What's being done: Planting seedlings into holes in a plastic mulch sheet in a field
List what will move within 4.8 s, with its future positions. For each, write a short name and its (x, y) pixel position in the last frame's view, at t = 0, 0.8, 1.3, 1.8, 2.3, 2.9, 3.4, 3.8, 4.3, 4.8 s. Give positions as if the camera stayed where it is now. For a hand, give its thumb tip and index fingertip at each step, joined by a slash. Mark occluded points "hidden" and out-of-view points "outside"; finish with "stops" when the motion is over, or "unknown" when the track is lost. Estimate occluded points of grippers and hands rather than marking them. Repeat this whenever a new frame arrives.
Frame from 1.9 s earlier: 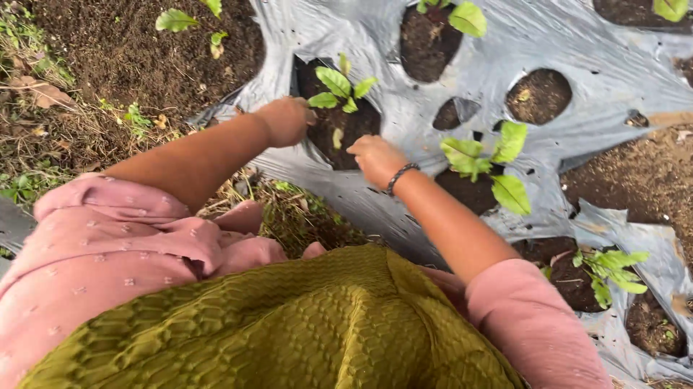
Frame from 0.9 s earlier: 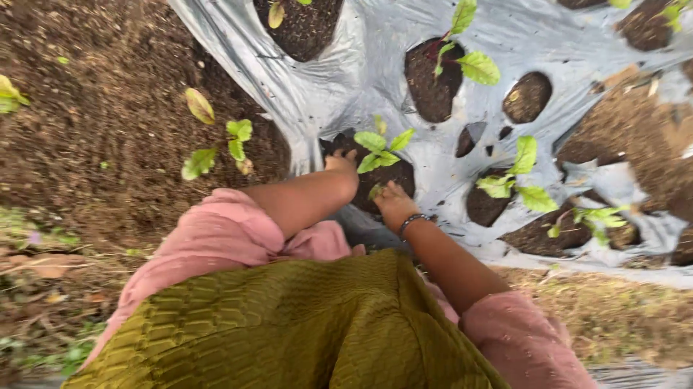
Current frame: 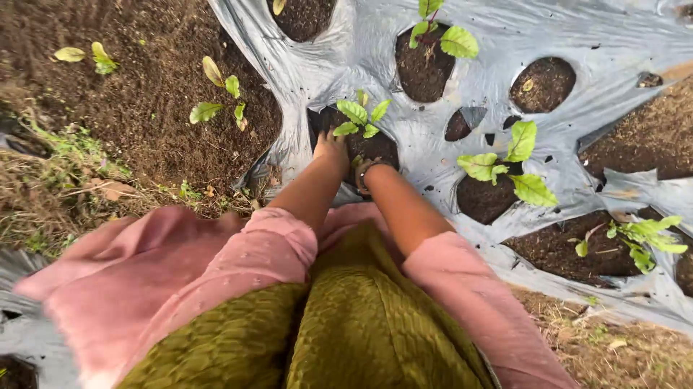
left hand: (345, 154)/(344, 142) (275, 122)/(292, 115) (204, 103)/(213, 67) (209, 105)/(219, 66) (211, 100)/(224, 65) (195, 78)/(211, 62) (194, 135)/(208, 107) (208, 129)/(213, 104) (200, 126)/(189, 84) (231, 114)/(218, 78)
right hand: (373, 202)/(366, 184) (382, 186)/(388, 185) (273, 89)/(261, 81) (288, 108)/(280, 91) (234, 150)/(227, 145) (222, 123)/(213, 121) (237, 111)/(233, 105) (223, 51)/(208, 38) (293, 122)/(276, 90) (273, 123)/(287, 100)

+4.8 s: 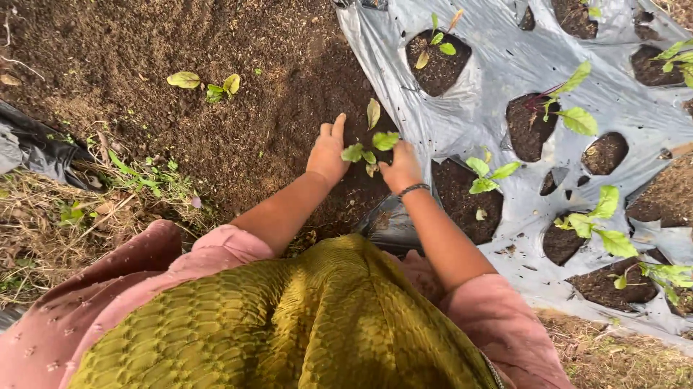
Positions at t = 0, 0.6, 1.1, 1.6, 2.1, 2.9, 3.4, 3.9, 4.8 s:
left hand: (349, 153)/(340, 116) (345, 178)/(343, 173) (309, 153)/(301, 122) (307, 113)/(306, 78) (326, 182)/(333, 150) (332, 127)/(339, 108) (307, 144)/(312, 134) (246, 119)/(239, 92) (187, 79)/(172, 37)
right hand: (379, 162)/(393, 140) (362, 208)/(357, 201) (392, 168)/(389, 160) (354, 88)/(360, 70) (339, 183)/(335, 173) (386, 122)/(369, 96) (353, 176)/(349, 168) (270, 114)/(256, 90) (216, 71)/(197, 72)

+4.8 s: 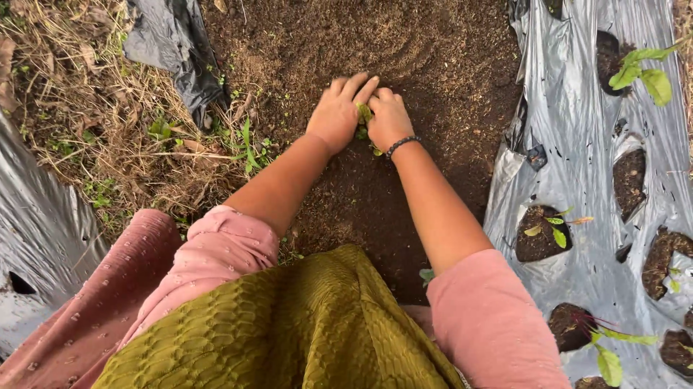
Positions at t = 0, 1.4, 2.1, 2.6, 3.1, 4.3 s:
left hand: (354, 111)/(376, 78) (324, 134)/(320, 96) (322, 121)/(327, 86) (387, 210)/(391, 171) (496, 234)/(511, 229) (519, 209)/(507, 207)
right hand: (378, 118)/(362, 105) (421, 161)/(435, 135) (428, 138)/(411, 101) (398, 206)/(396, 190) (526, 249)/(535, 233) (536, 227)/(532, 226)

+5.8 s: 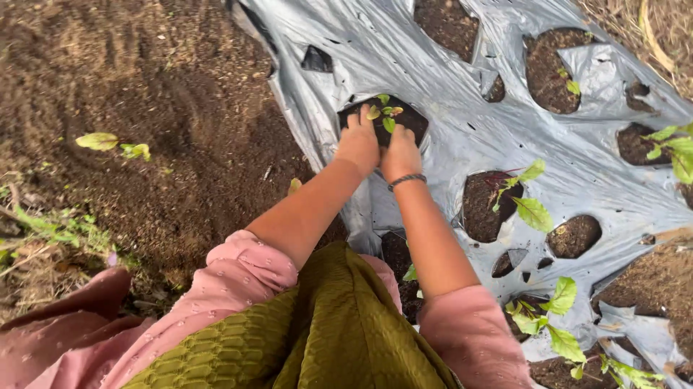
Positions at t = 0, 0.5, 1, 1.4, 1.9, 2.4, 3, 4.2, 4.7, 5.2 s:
left hand: (371, 139)/(363, 110) (335, 163)/(346, 141) (94, 216)/(94, 213) (58, 202)/(68, 189) (14, 161)/(17, 140) (46, 177)/(42, 139) (119, 192)/(119, 158) (6, 147)/(10, 146) outside outside
right hand: (389, 149)/(394, 132) (372, 144)/(373, 131) (252, 196)/(245, 187) (200, 178)/(190, 169) (101, 164)/(90, 147) (115, 157)/(106, 149) (189, 180)/(192, 147) (84, 140)/(54, 127) (4, 82)/outside outside

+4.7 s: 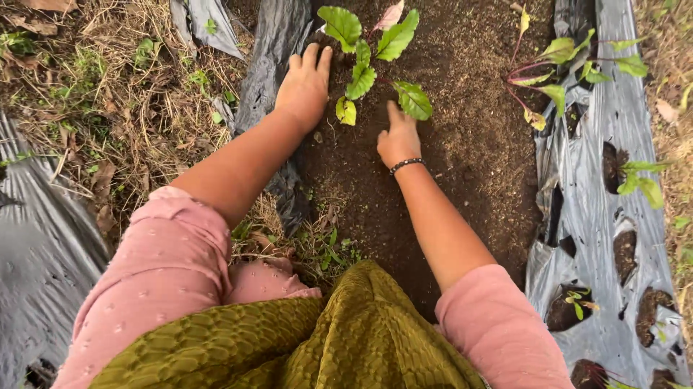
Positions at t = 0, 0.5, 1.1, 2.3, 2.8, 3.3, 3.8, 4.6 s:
left hand: (315, 91)/(325, 47) (309, 73)/(333, 44) (337, 134)/(345, 121) (413, 12)/outside (392, 23)/outside (407, 16)/outside (328, 48)/(352, 31) (324, 119)/(342, 67)
right hand: (390, 132)/(399, 101) (385, 98)/(383, 68) (353, 150)/(359, 125) (426, 85)/(448, 60) (426, 105)/(433, 81) (446, 90)/(454, 59) (433, 92)/(452, 71) (349, 137)/(363, 122)

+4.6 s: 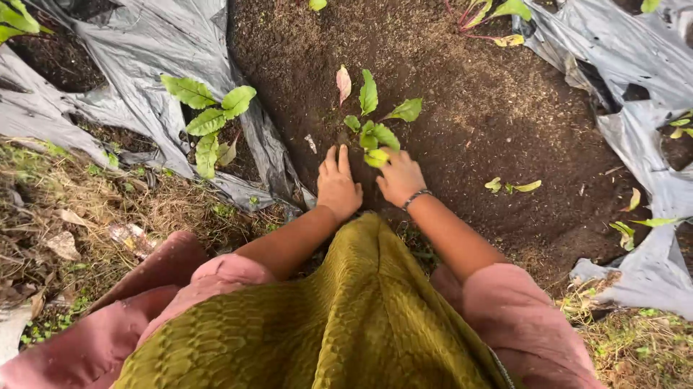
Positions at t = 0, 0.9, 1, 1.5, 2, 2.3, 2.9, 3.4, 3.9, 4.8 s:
left hand: (358, 185)/(341, 145) (346, 150)/(337, 133) (340, 147)/(330, 136) (380, 199)/(376, 174) (340, 161)/(330, 142) (346, 181)/(348, 163) (349, 179)/(353, 173) (336, 140)/(329, 97) (339, 142)/(331, 95) (335, 142)/(336, 109)
right hand: (382, 175)/(382, 156) (412, 156)/(405, 142) (401, 161)/(399, 147) (381, 182)/(381, 167) (416, 221)/(418, 207) (356, 195)/(359, 169) (415, 146)/(411, 126) (411, 91)/(412, 81) (357, 41)/(370, 13) (383, 136)/(385, 126)

